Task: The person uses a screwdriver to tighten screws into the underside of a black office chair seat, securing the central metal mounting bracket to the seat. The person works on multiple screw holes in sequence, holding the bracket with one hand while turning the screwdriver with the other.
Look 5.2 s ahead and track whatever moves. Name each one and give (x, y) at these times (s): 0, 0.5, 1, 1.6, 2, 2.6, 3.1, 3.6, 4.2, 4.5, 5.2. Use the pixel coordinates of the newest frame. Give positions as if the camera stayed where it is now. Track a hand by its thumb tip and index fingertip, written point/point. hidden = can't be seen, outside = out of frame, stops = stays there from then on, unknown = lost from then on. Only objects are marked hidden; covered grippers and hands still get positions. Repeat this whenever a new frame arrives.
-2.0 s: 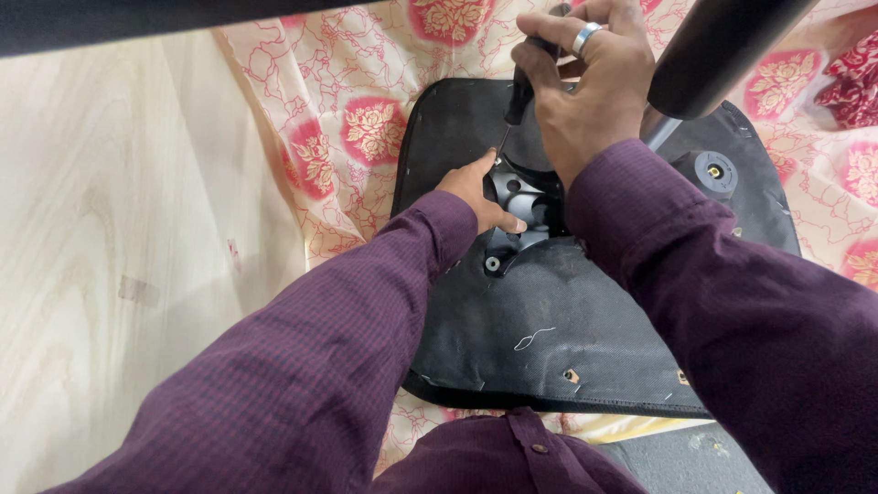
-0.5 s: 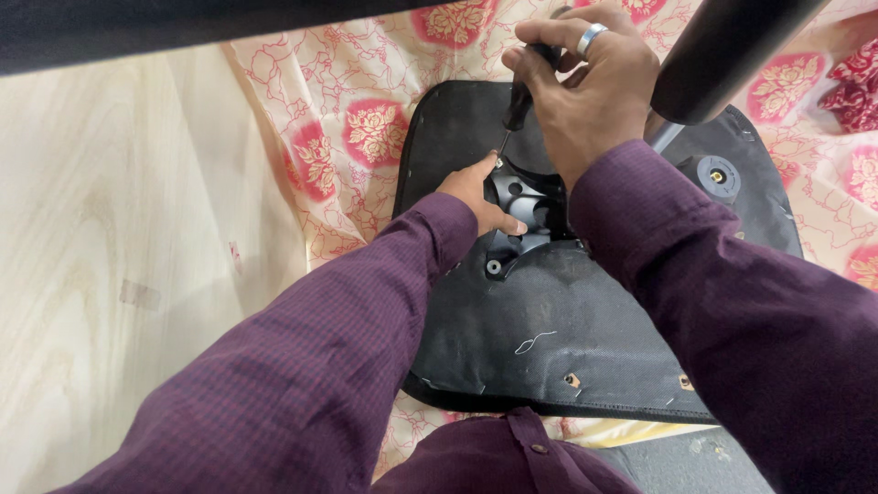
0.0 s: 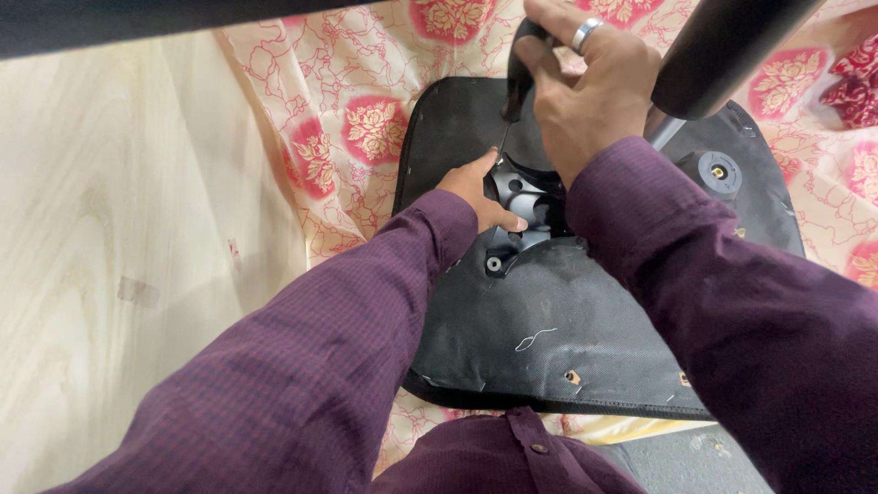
black-handled screwdriver: (517, 91) (389, 140) hidden hidden hidden (505, 125) (536, 92) (537, 98) (529, 101) (531, 102) (525, 94)
left hand: (517, 231)/(489, 147) (521, 228)/(485, 146) (438, 161)/(422, 127) (401, 174)/(375, 196) (373, 131)/(387, 151) (464, 133)/(495, 147) (514, 227)/(485, 167) stops
right hand: (522, 38)/outside (512, 103)/(528, 75) (520, 158)/(525, 134) (524, 153)/(527, 137) (489, 159)/(485, 145) (516, 122)/(526, 90) (537, 63)/(555, 3) (555, 80)/(553, 26) (547, 81)/(546, 30) (550, 78)/(551, 26) (539, 46)/(549, 9)

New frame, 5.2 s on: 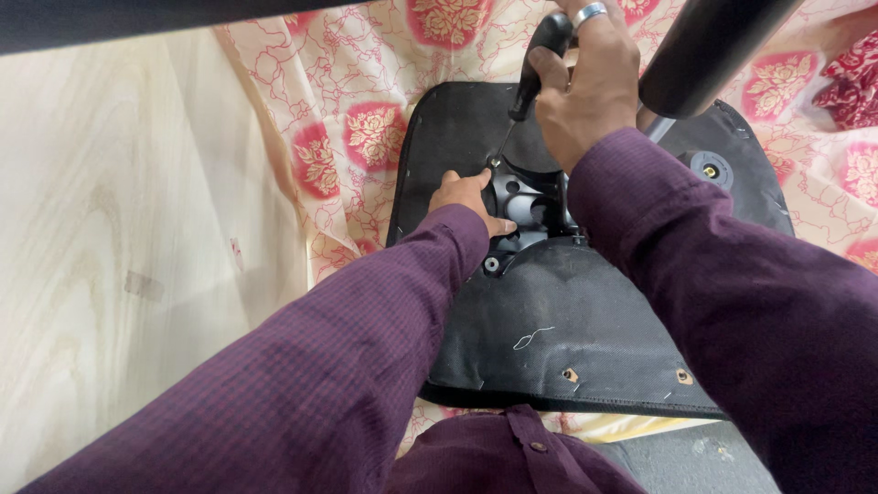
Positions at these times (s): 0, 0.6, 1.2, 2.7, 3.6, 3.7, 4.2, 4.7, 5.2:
black-handled screwdriver: (525, 96) (518, 91) (518, 83) (531, 107) (540, 165) stops
left hand: (511, 231)/(484, 170) (510, 222)/(482, 163) (526, 111)/(516, 92) (533, 138)/(528, 99) (490, 167)/(496, 159) (495, 168)/(493, 163) (494, 168)/(493, 164) (498, 163)/(494, 162) (499, 162)/(496, 163)
right hand: (539, 52)/(549, 17) (518, 53)/(521, 4) (512, 41)/(533, 13) (525, 76)/(531, 42) (552, 144)/(548, 113) (552, 144)/(551, 114) (550, 144)/(552, 120) (555, 145)/(555, 128) (558, 147)/(559, 132)

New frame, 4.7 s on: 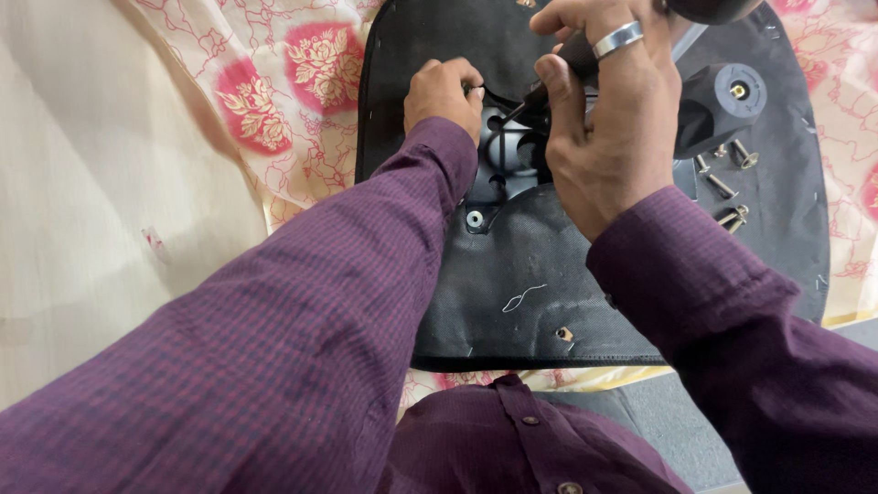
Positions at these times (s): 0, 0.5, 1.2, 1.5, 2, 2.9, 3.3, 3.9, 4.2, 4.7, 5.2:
black-handled screwdriver: (536, 99) (542, 96) (543, 106) (548, 106) (551, 104) (556, 100) (555, 100) stops
right hand: (554, 66)/(555, 41) (558, 69)/(560, 46) (556, 83)/(561, 79) (559, 81)/(568, 89) (565, 83)/(570, 86) (578, 78)/(586, 78) (580, 78)/(585, 79) (575, 80)/(582, 80) (572, 77)/(583, 80) (573, 84)/(583, 83) (575, 86)/(581, 83)

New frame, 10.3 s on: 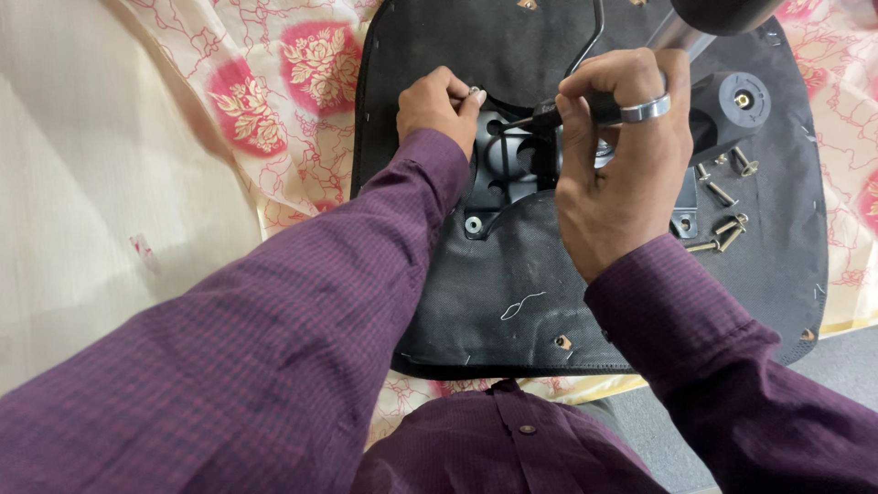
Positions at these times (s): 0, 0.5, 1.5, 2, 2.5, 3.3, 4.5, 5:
left hand: (477, 96)/(465, 103) (484, 95)/(468, 94) (477, 98)/(473, 90) (475, 91)/(474, 88) (477, 97)/(476, 89) (482, 96)/(477, 86) (486, 96)/(480, 90) (490, 92)/(485, 85)

